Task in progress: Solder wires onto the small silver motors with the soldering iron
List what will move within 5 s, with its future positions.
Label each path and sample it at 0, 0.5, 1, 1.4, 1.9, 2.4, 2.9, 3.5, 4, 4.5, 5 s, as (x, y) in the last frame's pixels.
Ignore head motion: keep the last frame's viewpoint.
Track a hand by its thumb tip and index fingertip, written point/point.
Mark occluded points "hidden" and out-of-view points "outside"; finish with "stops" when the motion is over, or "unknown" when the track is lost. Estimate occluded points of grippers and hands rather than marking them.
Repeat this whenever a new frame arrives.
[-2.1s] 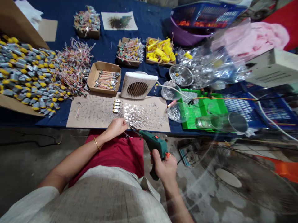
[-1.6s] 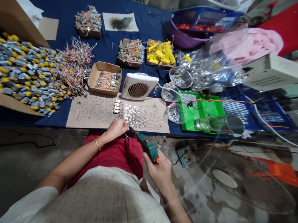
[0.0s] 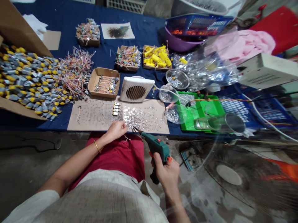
green soldering gun: (158, 147) (153, 131) (151, 129) (142, 114) (140, 113) (137, 115) (147, 122) (146, 123) (149, 127) (140, 125) (137, 126)
thin wire lead with small component: (127, 136) (111, 123) (113, 124) (112, 112) (113, 112) (113, 113) (113, 113) (112, 112) (112, 116) stops
left hand: (124, 128)/(125, 131) (108, 117)/(109, 122) (111, 123)/(111, 124) (111, 111)/(112, 113) (111, 112)/(112, 114) (111, 112)/(112, 114) (111, 113)/(112, 114) (107, 114)/(112, 114) (112, 118)/(112, 119) (112, 114)/(113, 116) (112, 114)/(113, 116)
right hand: (155, 151)/(153, 159) (152, 136)/(151, 146) (150, 134)/(150, 145) (141, 116)/(144, 130) (138, 116)/(143, 129) (134, 119)/(140, 125) (146, 126)/(147, 137) (145, 127)/(146, 138) (148, 131)/(147, 141) (139, 129)/(139, 138) (134, 130)/(134, 131)

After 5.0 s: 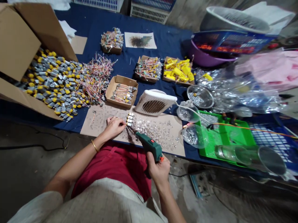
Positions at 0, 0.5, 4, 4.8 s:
green soldering gun: (151, 145) (152, 147) (189, 181) (185, 150)
thin wire lead with small component: (126, 126) (126, 126) (124, 125) (131, 92)
left hand: (124, 125)/(125, 127) (124, 125)/(125, 127) (123, 127)/(123, 124) (132, 91)/(130, 91)
right hand: (148, 150)/(146, 149) (148, 154)/(146, 151) (199, 186)/(175, 173) (191, 152)/(173, 152)

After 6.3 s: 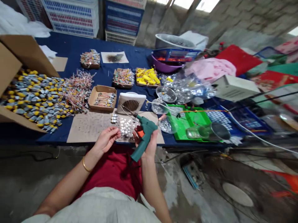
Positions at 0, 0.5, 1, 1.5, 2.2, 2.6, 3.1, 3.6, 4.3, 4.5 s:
green soldering gun: (148, 128) (155, 131) (152, 131) (143, 140) (155, 149) (151, 146) (149, 144) (152, 143) (145, 139) (144, 139)
thin wire lead with small component: (117, 132) (127, 140) (127, 140) (122, 150) (121, 143) (120, 135) (120, 134) (121, 134) (120, 132) (120, 132)
left hand: (119, 129)/(117, 129) (129, 138)/(124, 137) (130, 140)/(126, 137) (122, 144)/(121, 144) (120, 139)/(117, 141) (117, 135)/(117, 138) (117, 135)/(117, 138) (118, 135)/(117, 137) (116, 132)/(116, 135) (116, 132)/(116, 135)
right hand: (157, 127)/(144, 124) (168, 135)/(156, 124) (164, 133)/(151, 126) (152, 140)/(141, 134) (157, 150)/(152, 161) (150, 149)/(151, 162) (149, 149)/(151, 161) (151, 147)/(153, 158) (144, 142)/(147, 153) (143, 142)/(146, 152)

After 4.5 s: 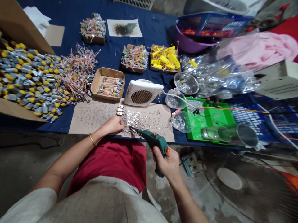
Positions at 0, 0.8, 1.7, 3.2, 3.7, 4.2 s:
green soldering gun: (156, 141) (164, 154) (165, 157) hidden (162, 152) (157, 145)
thin wire lead with small component: (126, 127) (126, 127) (126, 127) (130, 141) (126, 131) (127, 130)
left hand: (122, 127)/(121, 130) (122, 128)/(121, 130) (123, 128)/(122, 130) (127, 140)/(126, 141) (125, 128)/(120, 132) (124, 128)/(121, 131)
right hand: (154, 145)/(155, 155) (161, 160)/(160, 168) (163, 162)/(161, 172) unknown

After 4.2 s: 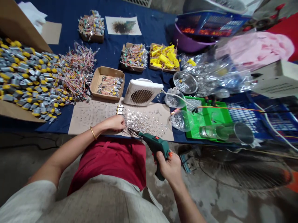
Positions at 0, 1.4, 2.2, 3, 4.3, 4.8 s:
green soldering gun: (157, 144) (166, 151) (165, 150) (156, 132) (144, 112) (141, 110)
thin wire lead with small component: (127, 129) (127, 128) (127, 128) (114, 125) (117, 111) (117, 111)
left hand: (124, 128)/(121, 131) (124, 128)/(121, 131) (123, 128)/(121, 130) (110, 125)/(112, 121) (114, 111)/(116, 114) (114, 112)/(116, 114)
right hand: (157, 149)/(158, 161) (164, 157)/(163, 168) (163, 156)/(163, 166) (154, 135)/(148, 142) (143, 116)/(150, 127) (139, 115)/(150, 125)

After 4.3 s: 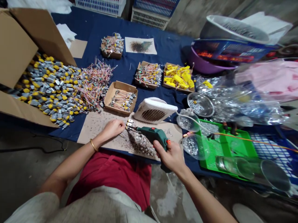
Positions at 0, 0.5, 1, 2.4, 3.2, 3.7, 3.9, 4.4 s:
green soldering gun: (155, 135) (152, 133) (151, 133) (158, 140) (151, 135) (142, 137) (153, 136) (155, 146)
right hand: (153, 139)/(159, 152) (149, 139)/(161, 151) (149, 138)/(160, 151) (156, 146)/(162, 161) (147, 140)/(155, 152) (138, 143)/(146, 148) (148, 144)/(157, 154) (152, 151)/(154, 166)

